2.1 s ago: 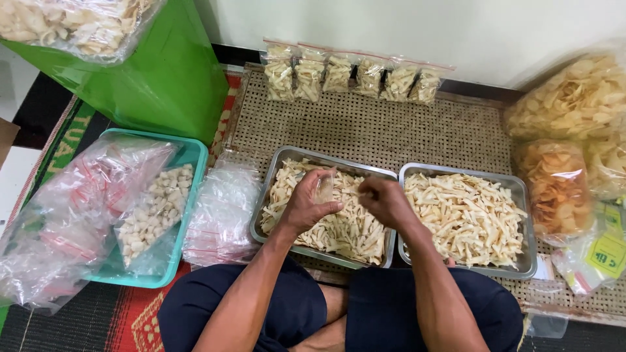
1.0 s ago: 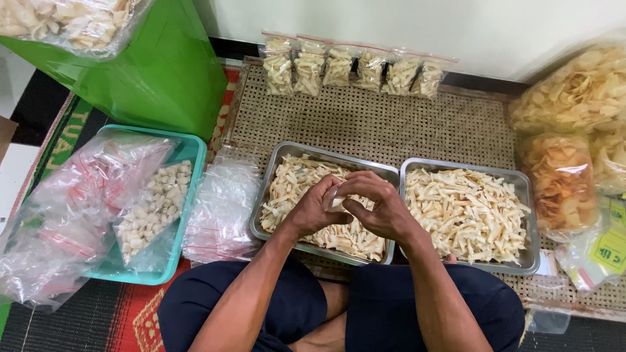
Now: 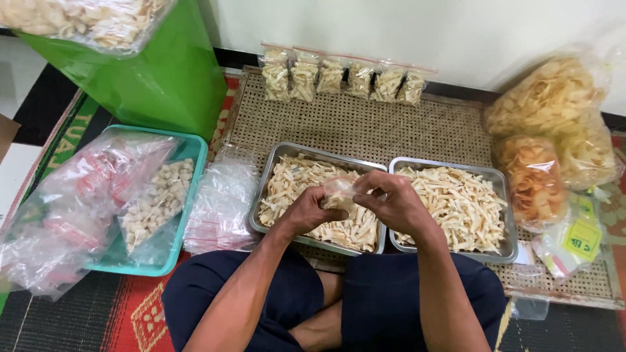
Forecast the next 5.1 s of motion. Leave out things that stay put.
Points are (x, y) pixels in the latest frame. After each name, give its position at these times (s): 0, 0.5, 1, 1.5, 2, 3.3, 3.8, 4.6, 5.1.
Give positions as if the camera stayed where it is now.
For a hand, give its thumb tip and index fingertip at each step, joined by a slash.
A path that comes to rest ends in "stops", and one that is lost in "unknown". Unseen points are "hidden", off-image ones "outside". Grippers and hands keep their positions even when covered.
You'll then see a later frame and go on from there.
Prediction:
small clear zip bag of snack sticks: (339, 196) (318, 188) (313, 183) (311, 183) (318, 191) (325, 212) (332, 206) (320, 188) (320, 190)
left hand: (348, 218)/(351, 196) (337, 210)/(330, 180) (333, 192)/(327, 176) (331, 192)/(323, 177) (338, 204)/(329, 186) (344, 228)/(337, 207) (346, 237)/(346, 193) (345, 207)/(336, 174) (344, 207)/(336, 182)
right hand: (355, 198)/(359, 199) (359, 227)/(359, 214) (346, 236)/(346, 232) (352, 245)/(347, 235) (353, 233)/(352, 223) (336, 209)/(328, 209) (351, 206)/(349, 204) (336, 243)/(335, 222) (328, 238)/(331, 226)

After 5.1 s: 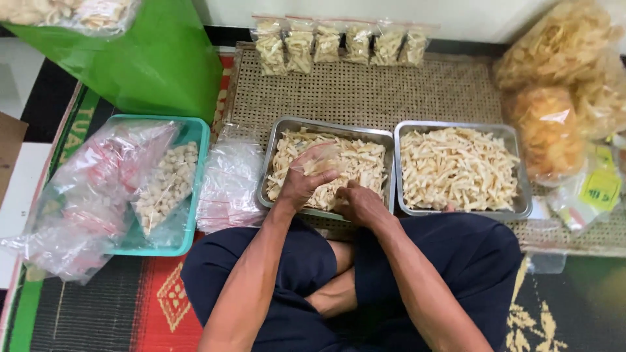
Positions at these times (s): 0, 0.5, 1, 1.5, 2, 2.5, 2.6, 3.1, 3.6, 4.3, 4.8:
small clear zip bag of snack sticks: (321, 160) (323, 162) (327, 168) (332, 175) (334, 178) (333, 184) (332, 184) (334, 178) (329, 162) (321, 160) (318, 158)
left hand: (346, 175)/(337, 150) (343, 177)/(327, 148) (348, 181)/(339, 153) (351, 192)/(347, 161) (348, 196)/(348, 168) (350, 201)/(344, 181) (351, 203)/(348, 178) (351, 209)/(349, 176) (339, 179)/(334, 156) (341, 177)/(329, 154) (338, 174)/(327, 151)
right hand: (335, 210)/(337, 199) (340, 207)/(344, 203) (351, 180)/(353, 166) (349, 181)/(349, 188) (362, 163)/(365, 148) (344, 177)/(338, 178) (337, 180)/(331, 178) (339, 172)/(345, 175) (359, 158)/(362, 150) (327, 211)/(331, 207) (336, 209)/(341, 209)

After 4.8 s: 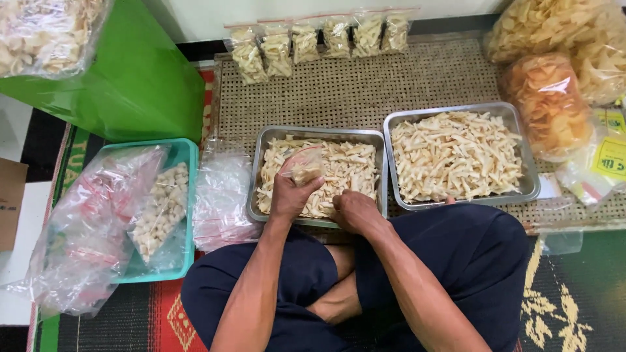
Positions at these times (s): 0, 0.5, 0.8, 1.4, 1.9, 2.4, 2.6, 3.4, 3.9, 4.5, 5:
small clear zip bag of snack sticks: (304, 166) (305, 162) (300, 164) (323, 175) (324, 179) (321, 177) (320, 181) (315, 172) (315, 187) (318, 190) (302, 170)
left hand: (326, 180)/(313, 158) (326, 178)/(313, 155) (322, 180)/(310, 156) (336, 188)/(324, 170) (334, 197)/(327, 178) (340, 195)/(333, 169) (339, 198)/(333, 164) (335, 189)/(331, 164) (336, 208)/(333, 163) (336, 218)/(335, 167) (328, 198)/(309, 150)
right hand: (333, 212)/(339, 211) (334, 220)/(337, 216) (340, 213)/(340, 211) (352, 163)/(350, 163) (344, 169)/(336, 177) (330, 181)/(327, 171) (330, 178)/(333, 176) (328, 170)/(333, 172) (319, 182)/(314, 186) (319, 200)/(318, 200) (361, 188)/(363, 176)

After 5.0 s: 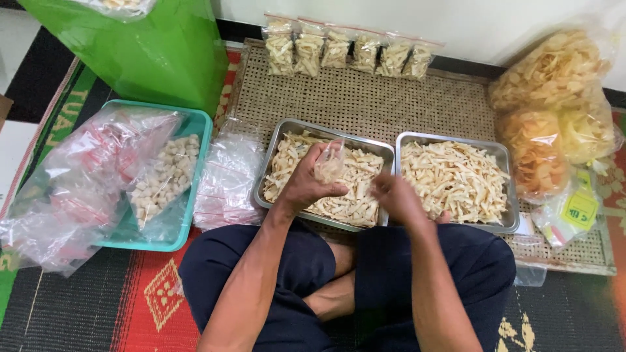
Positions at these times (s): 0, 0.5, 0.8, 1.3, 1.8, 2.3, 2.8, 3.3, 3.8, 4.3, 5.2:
small clear zip bag of snack sticks: (330, 164) (327, 165) (322, 166) (320, 163) (318, 162) (320, 163) (330, 168) (333, 168) (329, 165) (339, 170) (351, 171)
handful of pale snack sticks: hidden hidden hidden hidden hidden hidden (363, 178) (356, 159) hidden hidden hidden
left hand: (351, 195)/(339, 148) (349, 186)/(332, 151) (350, 184)/(331, 155) (346, 177)/(327, 152) (345, 178)/(325, 154) (346, 179)/(327, 154) (349, 186)/(331, 152) (348, 179)/(332, 155) (341, 177)/(329, 153) (358, 192)/(341, 160) (352, 192)/(353, 165)
right hand: (368, 196)/(370, 186) (346, 211)/(349, 202) (341, 206)/(341, 191) (333, 206)/(329, 200) (320, 206)/(318, 200) (323, 194)/(321, 190) (362, 182)/(363, 177) (345, 164)/(348, 161) (337, 169)/(342, 161) (373, 176)/(346, 166) (363, 169)/(360, 163)

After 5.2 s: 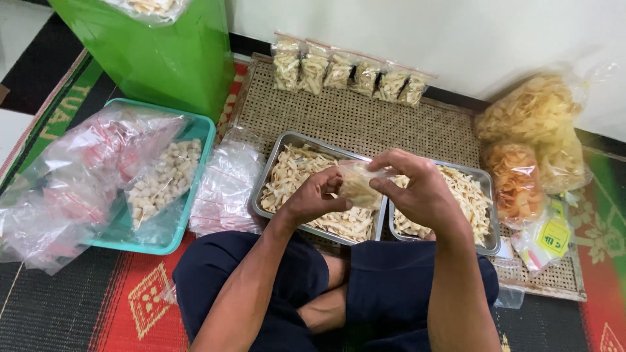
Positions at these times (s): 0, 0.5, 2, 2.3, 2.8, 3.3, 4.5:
small clear zip bag of snack sticks: (359, 185) (358, 182) (358, 198) (380, 209) (392, 211) (348, 162) (314, 154)
left hand: (358, 205)/(359, 180) (354, 202)/(355, 184) (374, 220)/(380, 180) (396, 237)/(403, 198) (407, 235)/(414, 213) (359, 189)/(357, 155) (334, 168)/(322, 150)
right hand: (372, 183)/(370, 178) (388, 183)/(372, 180) (373, 205)/(358, 189) (395, 212)/(388, 214) (401, 212)/(401, 215) (391, 167)/(395, 158) (322, 202)/(321, 192)

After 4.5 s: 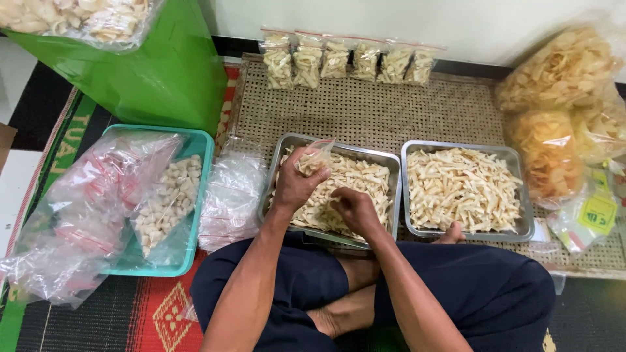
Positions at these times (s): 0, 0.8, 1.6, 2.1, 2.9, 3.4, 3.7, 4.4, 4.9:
small clear zip bag of snack sticks: (314, 158) (336, 188) (342, 192) (338, 189) (338, 189) (336, 180) (336, 181) (336, 190) (334, 178)
left hand: (337, 171)/(323, 152) (350, 201)/(345, 179) (351, 211)/(347, 188) (352, 208)/(349, 187) (356, 206)/(349, 175) (352, 196)/(344, 170) (352, 198)/(343, 172) (354, 210)/(349, 179) (360, 200)/(339, 158)
right hand: (332, 204)/(329, 194) (349, 189)/(344, 178) (349, 184)/(341, 181) (345, 181)/(344, 178) (351, 204)/(350, 203) (381, 241)/(365, 240) (358, 231)/(355, 229) (348, 199)/(338, 186) (352, 172)/(341, 167)

